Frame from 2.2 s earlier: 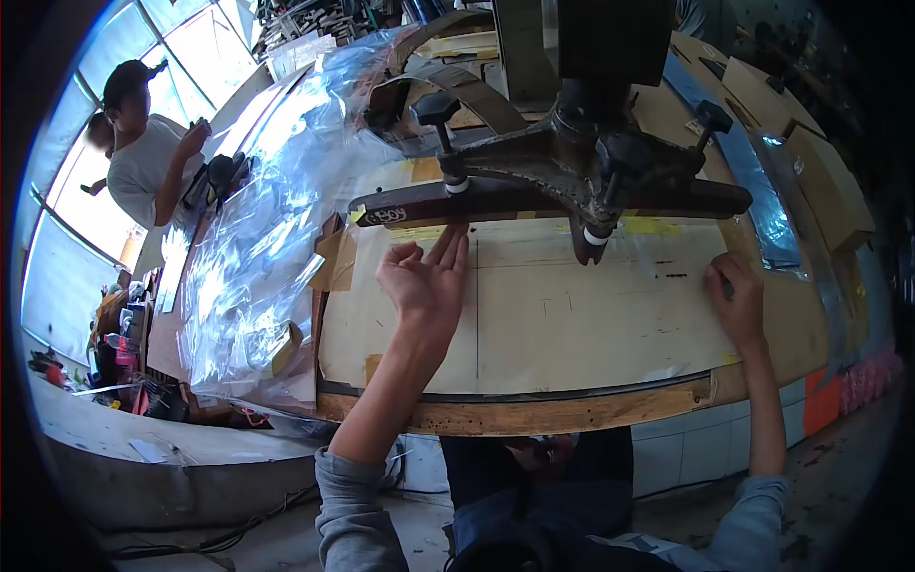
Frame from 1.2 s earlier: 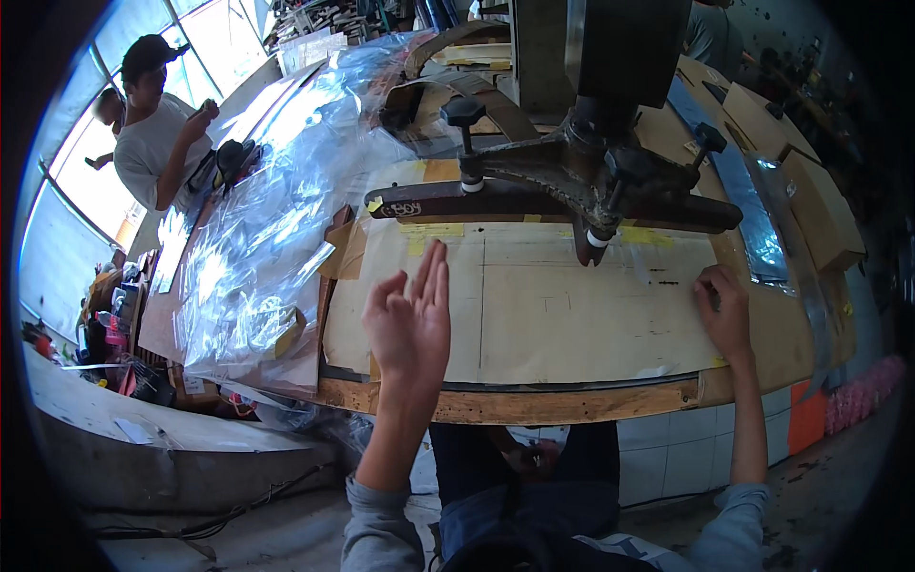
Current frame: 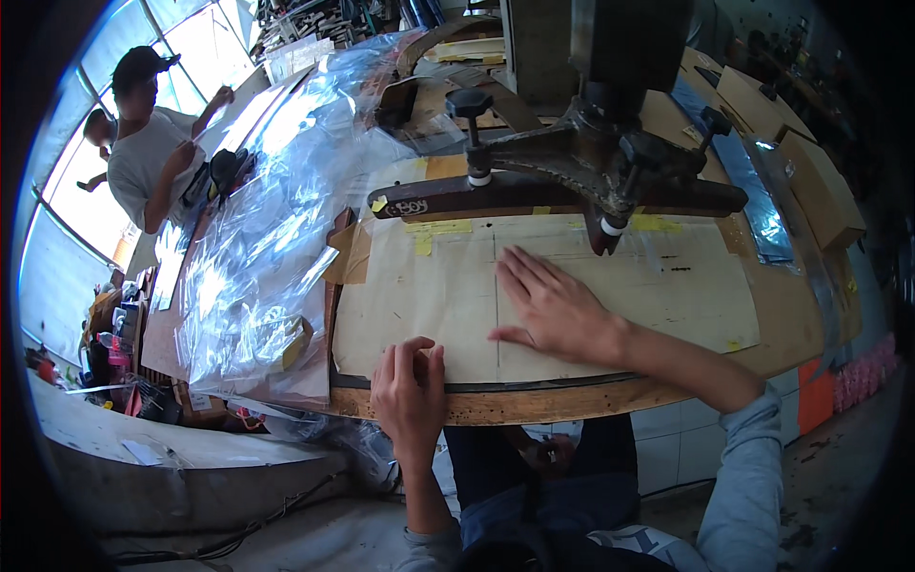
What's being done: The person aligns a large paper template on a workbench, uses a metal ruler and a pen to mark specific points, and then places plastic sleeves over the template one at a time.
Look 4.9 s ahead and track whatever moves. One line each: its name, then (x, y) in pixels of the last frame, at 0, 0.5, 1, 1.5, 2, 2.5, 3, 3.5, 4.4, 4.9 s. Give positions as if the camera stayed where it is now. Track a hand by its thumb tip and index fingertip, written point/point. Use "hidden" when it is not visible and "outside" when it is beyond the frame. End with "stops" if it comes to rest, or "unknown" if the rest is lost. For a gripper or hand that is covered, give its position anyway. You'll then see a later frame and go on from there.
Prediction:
left hand: (436, 350)/(427, 349) (437, 351)/(427, 352) (431, 348)/(423, 350) (394, 388)/(378, 381) (382, 401)/(356, 379) (388, 388)/(341, 356) (365, 381)/(338, 359) (333, 357)/(325, 343) (371, 352)/(372, 338) (373, 349)/(376, 335)
right hand: (492, 337)/(507, 264) (464, 317)/(484, 244) (531, 428)/(526, 355) (672, 373)/(685, 341) (704, 362)/(714, 345) (747, 344)/(753, 325) (756, 339)/(763, 322) (765, 323)/(771, 299) (754, 316)/(756, 293) (759, 317)/(762, 294)

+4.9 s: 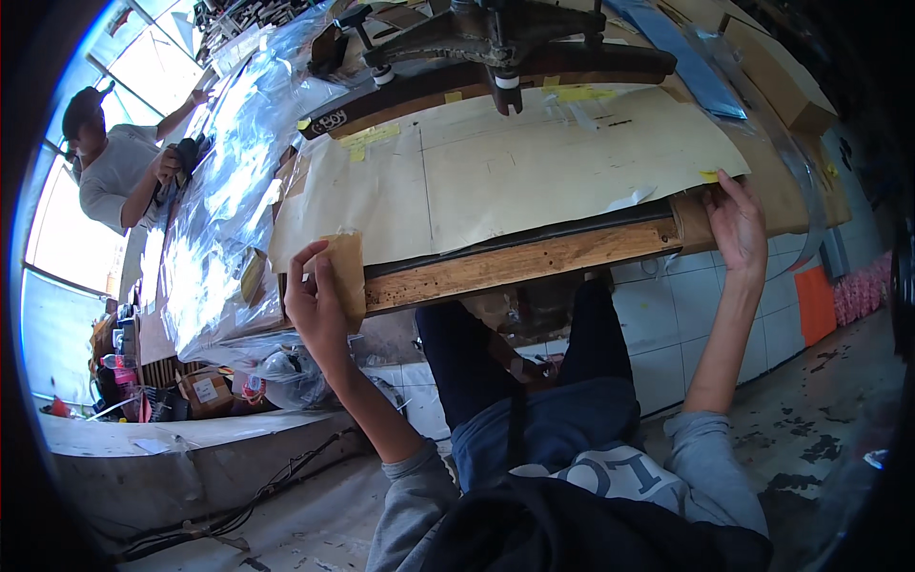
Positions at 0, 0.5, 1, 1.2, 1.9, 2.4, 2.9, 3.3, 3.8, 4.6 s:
large cream paper template with tape tabs: (495, 134) (505, 136) (502, 130) (503, 128) (502, 123) (505, 122) (506, 120) (505, 117) (504, 116) (511, 136)
left hand: (321, 256)/(323, 243) (334, 247)/(335, 235) (343, 245)/(343, 235) (347, 243)/(347, 233) (345, 236)/(344, 224) (349, 233)/(349, 221) (349, 232)/(349, 222) (350, 226)/(348, 216) (347, 225)/(347, 214) (345, 255)/(344, 243)
right hand: (723, 172)/(723, 153) (723, 177)/(725, 163) (723, 169)/(721, 165) (717, 171)/(715, 163) (705, 168)/(722, 149) (708, 172)/(724, 151) (707, 170)/(722, 151) (704, 167)/(722, 147) (702, 168)/(720, 147) (713, 188)/(727, 164)

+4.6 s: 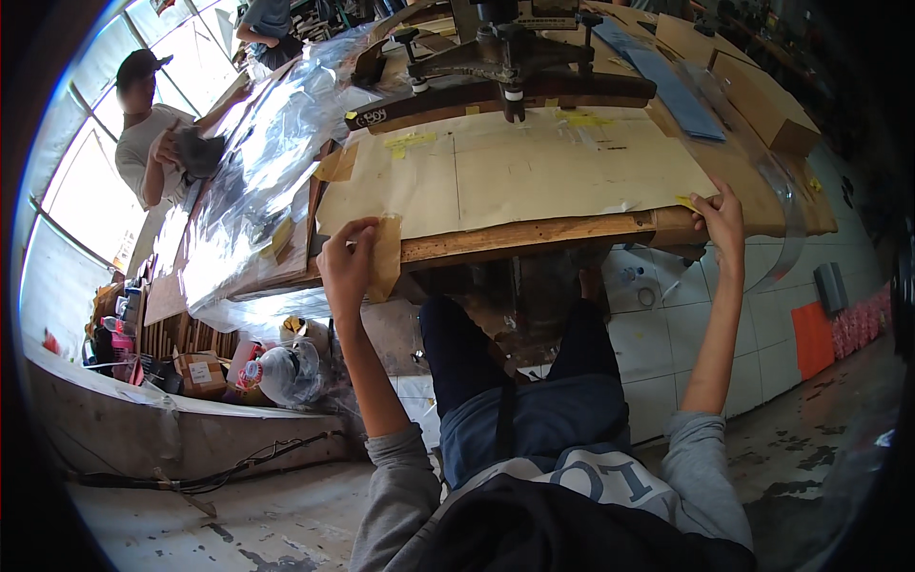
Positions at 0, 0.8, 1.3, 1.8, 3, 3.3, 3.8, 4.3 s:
large cream paper template with tape tabs: (516, 149) (515, 150) (514, 148) (515, 147) (521, 184) (523, 197) (525, 200) (509, 135)
left hand: (368, 228)/(368, 220) (367, 231)/(367, 223) (367, 227)/(366, 219) (368, 224)/(367, 216) (360, 286)/(362, 280) (355, 309)/(356, 302) (355, 308)/(356, 300) (371, 209)/(368, 204)
right hand: (690, 195)/(705, 177) (692, 197)/(706, 181) (690, 195)/(705, 177) (688, 193)/(703, 176) (709, 241)/(721, 222) (722, 259)/(733, 240) (724, 268)/(735, 248) (690, 186)/(703, 171)

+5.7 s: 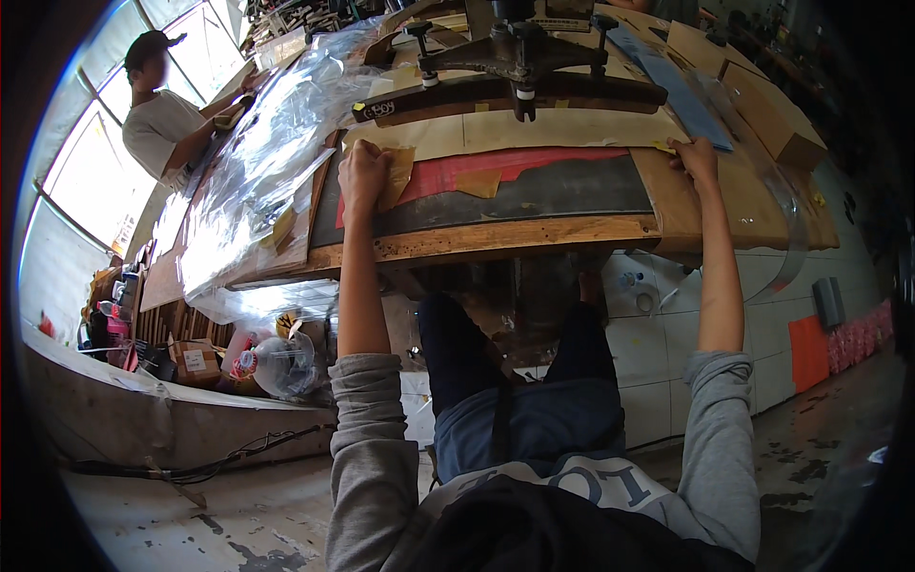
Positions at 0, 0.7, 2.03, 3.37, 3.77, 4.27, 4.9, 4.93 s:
large cream paper template with tape tabs: (518, 119) (515, 120) (520, 115) (499, 124) (513, 119) stops
left hand: (388, 155)/(374, 155) (386, 160)/(369, 161) (404, 186)/(377, 166) (404, 216)/(392, 195) (396, 223)/(395, 200) (405, 232)/(400, 205) (392, 224)/(389, 206) (393, 221)/(390, 204)
right hand: (665, 138)/(674, 147) (673, 138)/(674, 149) (676, 143)/(680, 157) (687, 153)/(687, 164) (692, 162)/(693, 168) (690, 182)/(677, 172) (696, 193)/(684, 183) (700, 194)/(689, 184)

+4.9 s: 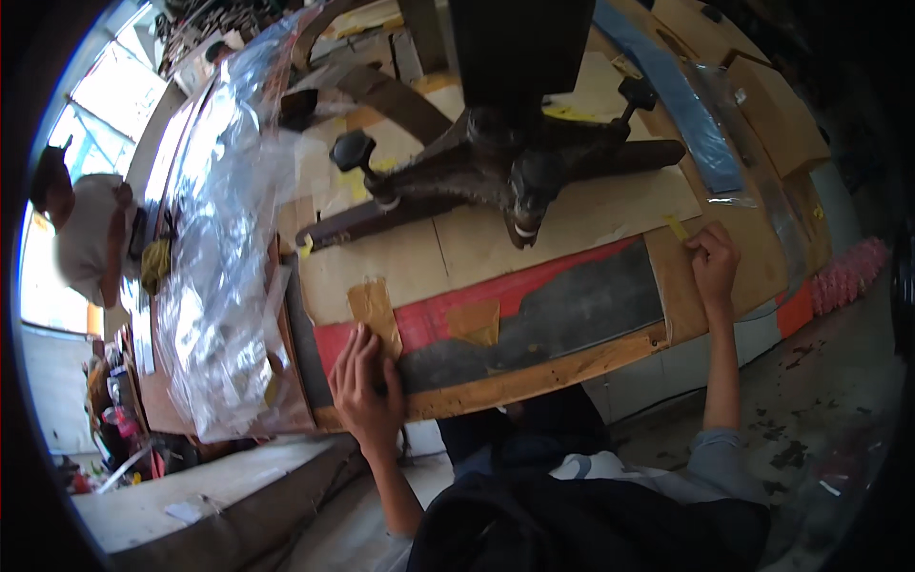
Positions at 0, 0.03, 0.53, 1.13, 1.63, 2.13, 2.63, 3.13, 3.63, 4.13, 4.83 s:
left hand: (382, 361)/(371, 340) (382, 358)/(372, 338) (370, 362)/(365, 349) (397, 355)/(375, 324) (405, 352)/(376, 321) (453, 339)/(384, 289) (458, 417)/(385, 351) (440, 401)/(396, 351) (430, 390)/(395, 364) (436, 393)/(390, 365) (429, 393)/(386, 369)
right hand: (699, 250)/(688, 240) (703, 251)/(692, 241) (695, 253)/(682, 239) (688, 244)/(665, 212) (689, 255)/(681, 231) (683, 248)/(679, 222) (694, 272)/(693, 252) (691, 265)/(689, 246) (672, 254)/(672, 234) (676, 256)/(678, 244) (779, 204)/(782, 196)

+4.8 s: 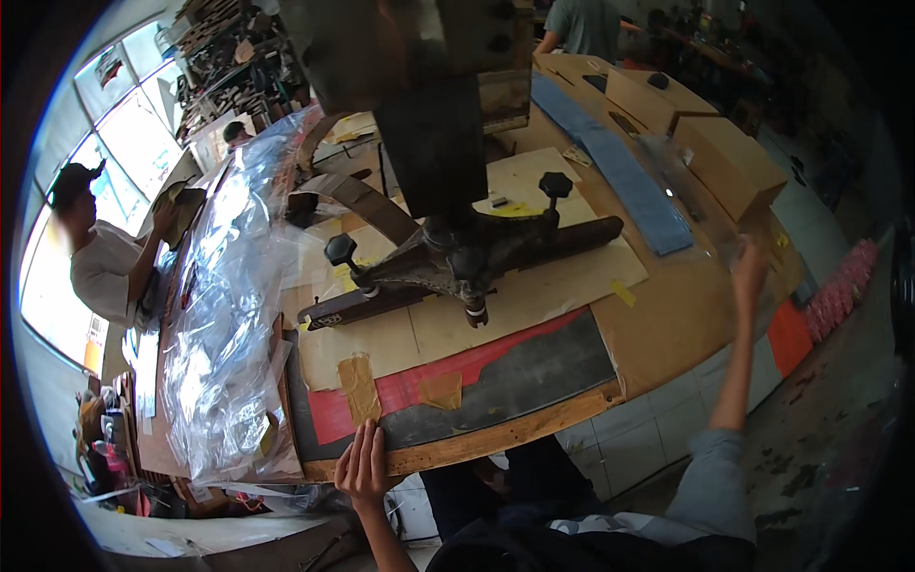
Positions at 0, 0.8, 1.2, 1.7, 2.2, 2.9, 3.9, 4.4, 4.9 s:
small purple marking pen: hidden (680, 300) (661, 337) (641, 325) (633, 326) (630, 320) (636, 311) (636, 309) (608, 458)
long metal ruler: hidden hidden hidden hidden hidden hidden (238, 351) (234, 355) (395, 483)
left hand: (410, 454)/(373, 431) (379, 444)/(380, 429) stops
right hand: (741, 245)/(743, 236) (683, 305)/(686, 294) (667, 333)/(661, 308) (650, 332)/(632, 301) (641, 329)/(626, 303) (637, 325)/(621, 297) (644, 318)/(636, 293) (645, 315)/(638, 290) (562, 463)/(552, 456)

